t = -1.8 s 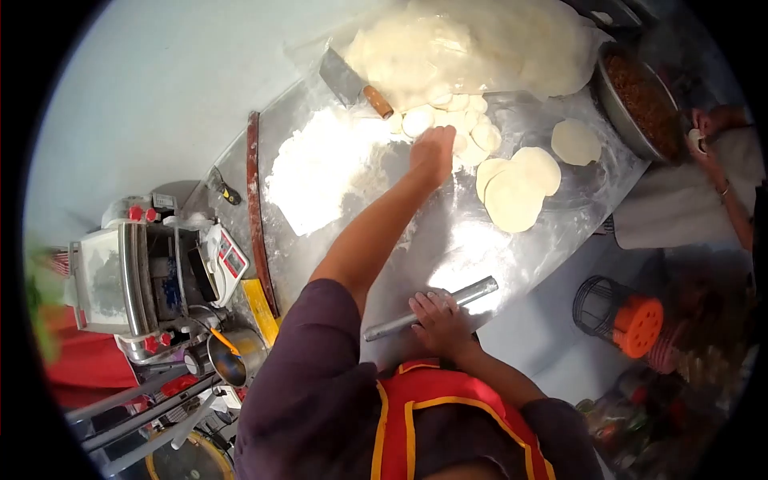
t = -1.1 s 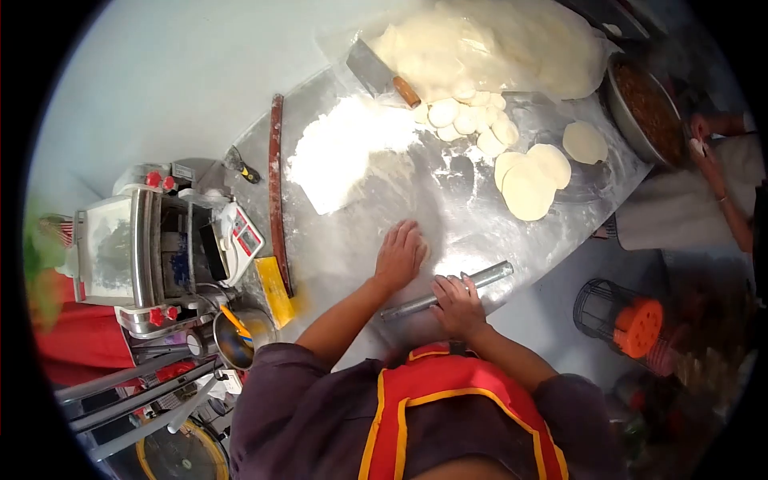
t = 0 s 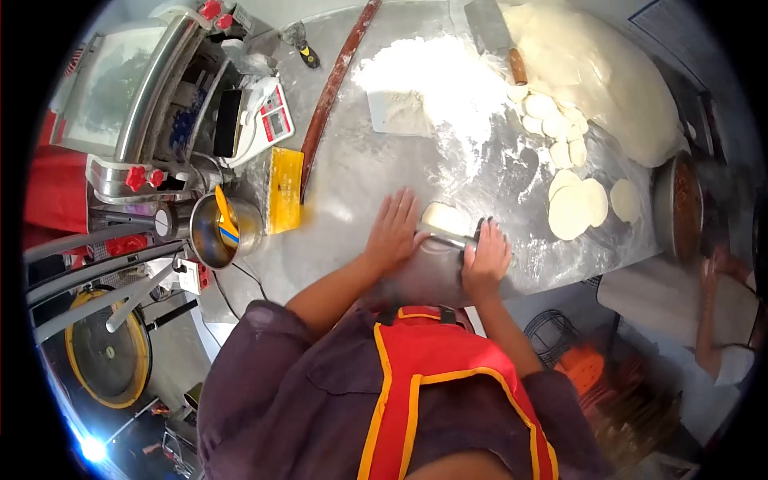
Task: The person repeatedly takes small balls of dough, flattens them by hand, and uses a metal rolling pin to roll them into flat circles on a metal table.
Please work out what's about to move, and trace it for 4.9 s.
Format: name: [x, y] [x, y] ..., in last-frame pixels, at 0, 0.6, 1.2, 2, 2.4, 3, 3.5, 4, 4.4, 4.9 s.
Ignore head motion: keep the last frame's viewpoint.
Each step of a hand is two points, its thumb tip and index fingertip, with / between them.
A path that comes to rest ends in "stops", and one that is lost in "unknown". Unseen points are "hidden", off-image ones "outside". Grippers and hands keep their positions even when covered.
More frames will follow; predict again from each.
metal rolling pin: [444, 236] [453, 207] [464, 272] [454, 228] [457, 252] [456, 216] [457, 214] [457, 212] [457, 232] [462, 266]
small round dough piece: [446, 223] [450, 199] [442, 209] [445, 211] [442, 226] [444, 212] [443, 208] [443, 212] [428, 221] [528, 214]
left hand: [425, 230]/[416, 198] [441, 188]/[430, 150] [434, 199]/[430, 186] [443, 204]/[439, 197] [430, 220]/[428, 212] [444, 204]/[441, 193] [441, 203]/[429, 199] [438, 202]/[430, 199] [424, 209]/[423, 204] [543, 213]/[539, 207]
right hand: [468, 247]/[487, 223] [474, 212]/[493, 187] [478, 282]/[483, 258] [460, 194]/[478, 174] [459, 238]/[473, 218] [454, 185]/[472, 167] [452, 172]/[475, 152] [450, 177]/[468, 156] [446, 206]/[465, 183] [443, 279]/[455, 251]

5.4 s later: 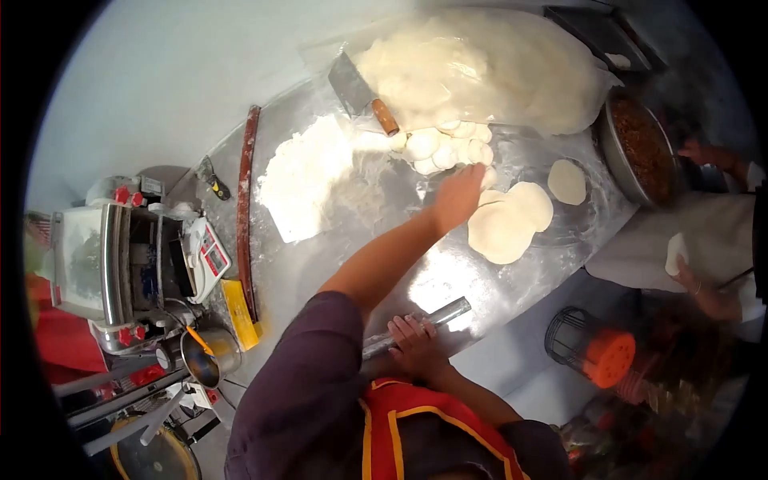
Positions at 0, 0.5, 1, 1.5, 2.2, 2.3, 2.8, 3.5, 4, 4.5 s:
metal rolling pin: [414, 330] [401, 334] [402, 335] [384, 330] [365, 256] [361, 281] [393, 326] [388, 284] stops
small round dough piece: [481, 178] [371, 284] [384, 285] [372, 308] [365, 268] [364, 274] [372, 284] [379, 285] [375, 287] [372, 285]
left hand: [480, 191]/[480, 173] [373, 298]/[376, 284] [415, 276]/[408, 242] [360, 319]/[354, 298] [345, 226]/[325, 199] [348, 278]/[325, 246] [366, 271]/[359, 254] [375, 275]/[370, 267] [371, 278]/[371, 267] [370, 276]/[366, 274]
right hand: [392, 350]/[393, 326] [391, 350]/[394, 327] [392, 351]/[394, 327] [405, 337]/[402, 322] [389, 228]/[401, 201] [386, 278]/[393, 247] [422, 328]/[413, 313] [367, 242]/[380, 219] [364, 247]/[375, 223] [360, 255]/[372, 231]

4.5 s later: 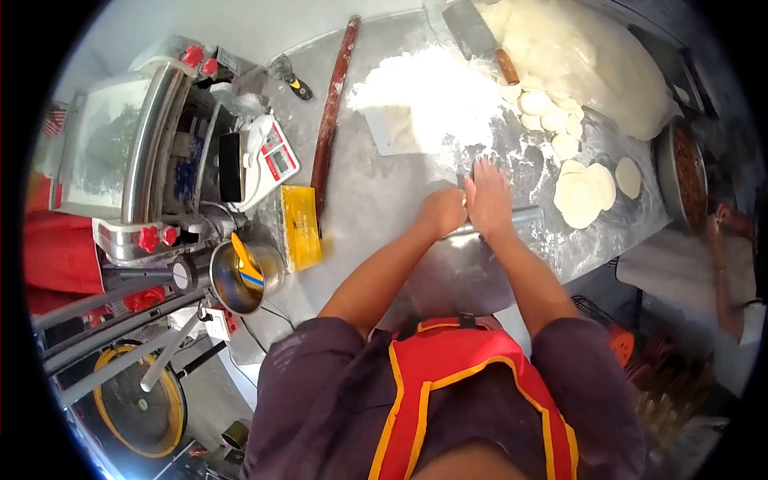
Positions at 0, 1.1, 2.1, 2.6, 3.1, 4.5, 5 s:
metal rolling pin: [482, 223] [479, 264] [488, 267] [492, 270] [493, 271] [460, 235] [463, 209]
small round dough piece: [460, 220] [439, 235] [444, 242] [571, 198] stops
small round dough piece: hidden hidden hidden [532, 104] [472, 215] [457, 230] [459, 201]
left hand: [467, 208]/[459, 207] [436, 210]/[434, 209] [465, 226]/[464, 220] [541, 119]/[543, 98] [476, 226]/[481, 206] [443, 218]/[428, 188] [445, 205]/[429, 169]
right hand: [465, 184]/[479, 165] [471, 255]/[482, 229] [474, 278]/[485, 242] [478, 281]/[485, 254] [477, 282]/[483, 257] [486, 224]/[497, 197] [479, 219]/[493, 189]

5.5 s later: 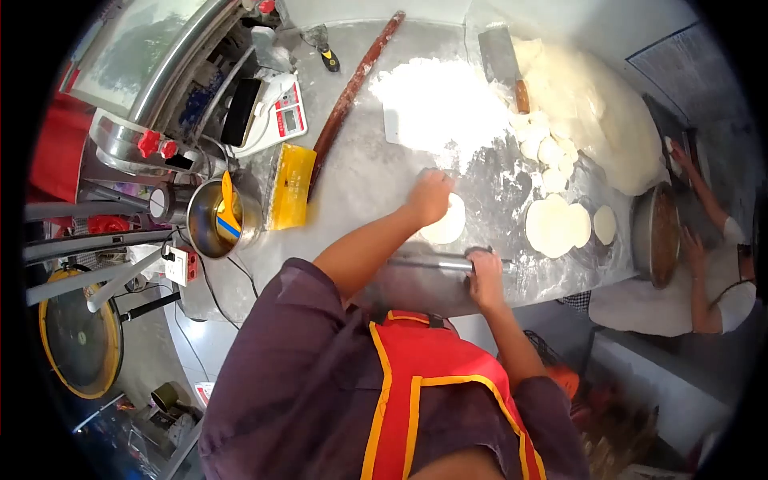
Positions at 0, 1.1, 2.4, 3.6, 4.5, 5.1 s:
metal rolling pin: [450, 263] [456, 252] [447, 232] [446, 263] [449, 276] [445, 275]
small round dough piece: [442, 218] [437, 230] [426, 229] [404, 242] [537, 226] [537, 226]
small round dough piece: hidden hidden hidden hidden [513, 169] [448, 217]
left hand: [448, 204]/[447, 190] [439, 218]/[436, 208] [433, 217]/[427, 213] [419, 226]/[419, 223] [514, 168]/[509, 158] [442, 221]/[453, 205]
right hand: [468, 274]/[468, 257] [449, 230]/[466, 211] [444, 197]/[462, 181] [437, 264]/[454, 236] [436, 287]/[447, 261] [436, 286]/[449, 259]

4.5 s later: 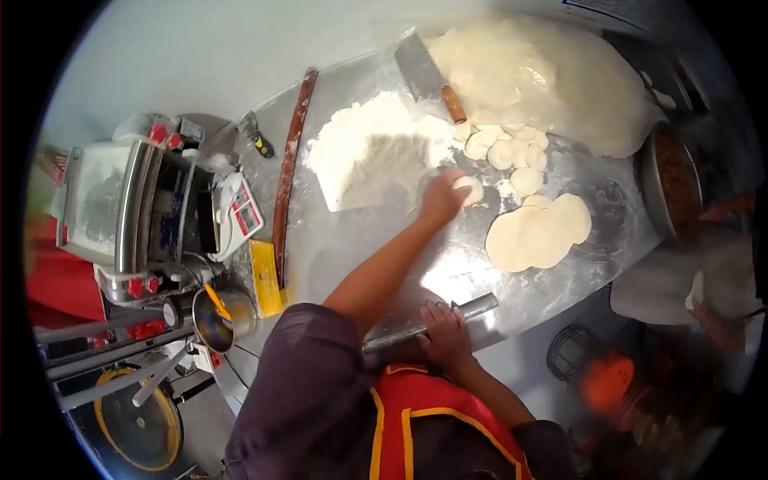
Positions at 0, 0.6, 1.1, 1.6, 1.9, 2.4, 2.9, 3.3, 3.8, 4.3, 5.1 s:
metal rolling pin: [430, 324] [425, 324] [430, 323] [409, 316] [403, 287] [402, 267] [424, 309] [425, 320] [421, 277] [424, 285] [412, 303]
small round dough piece: [467, 191] [409, 268] [418, 261] [405, 295] [402, 279] [404, 259] [411, 270] [413, 219] [411, 280] [405, 282] [396, 286]
left hand: [466, 190]/[459, 179] [405, 274]/[411, 254] [461, 256]/[458, 222] [395, 303]/[394, 277] [386, 276]/[371, 247] [388, 255]/[372, 223] [411, 258]/[407, 242] [405, 212]/[401, 203] [416, 258]/[408, 258] [410, 270]/[405, 268] [391, 280]/[391, 274]
right hand: [419, 338]/[423, 310] [420, 337]/[424, 308] [418, 337]/[424, 308] [427, 330]/[425, 312] [429, 281]/[440, 253] [429, 262]/[441, 233] [453, 320]/[447, 302] [443, 326]/[446, 302] [424, 234]/[440, 213] [410, 254]/[426, 232] [405, 275]/[415, 251]

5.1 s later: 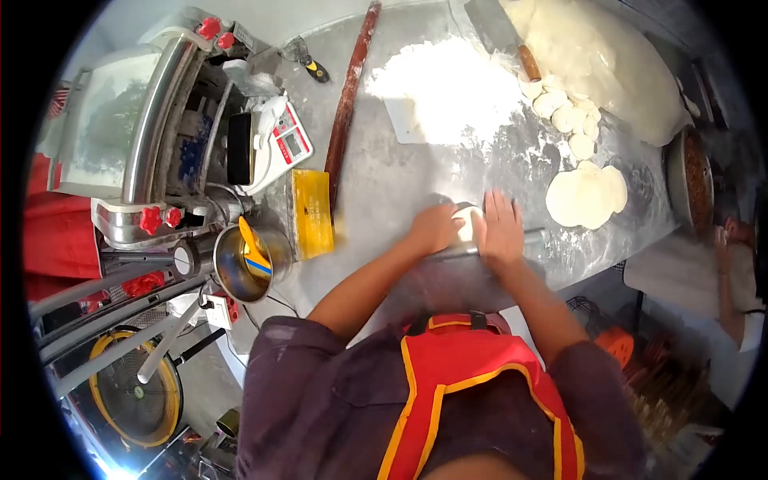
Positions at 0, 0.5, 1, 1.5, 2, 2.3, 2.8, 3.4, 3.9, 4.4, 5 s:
metal rolling pin: [482, 246] [484, 243] [483, 240] [481, 239] [491, 276] [505, 269] [510, 264] [495, 273] [493, 272] [500, 271] [519, 191]
small round dough piece: [462, 228] [457, 230] [453, 231] [454, 230] [578, 211] [589, 193] hidden hidden hidden hidden hidden
small round dough piece: [582, 146] [582, 146] [582, 146] [582, 146] [582, 146] [582, 146] [582, 146] [511, 214] [511, 208] [502, 240] [515, 208]
stack of flat dough circles: [587, 196] [587, 196] [587, 196] [587, 196] [587, 196] [593, 195] [628, 185] stops
left hand: [460, 221]/[456, 216] [459, 222]/[452, 214] [452, 218]/[448, 214] [452, 225]/[446, 220] [576, 211]/[576, 188] [590, 220]/[600, 186] [609, 172]/[612, 153] [521, 222]/[533, 209] [541, 214]/[547, 180] [492, 243]/[499, 223] [508, 149]/[501, 116]
right hand: [478, 216]/[490, 193] [473, 210]/[487, 187] [469, 203]/[481, 177] [465, 201]/[482, 177] [479, 286]/[488, 257] [484, 288]/[489, 263] [486, 292]/[484, 272] [486, 292]/[488, 266] [487, 294]/[487, 267] [520, 277]/[525, 261] [550, 163]/[566, 146]

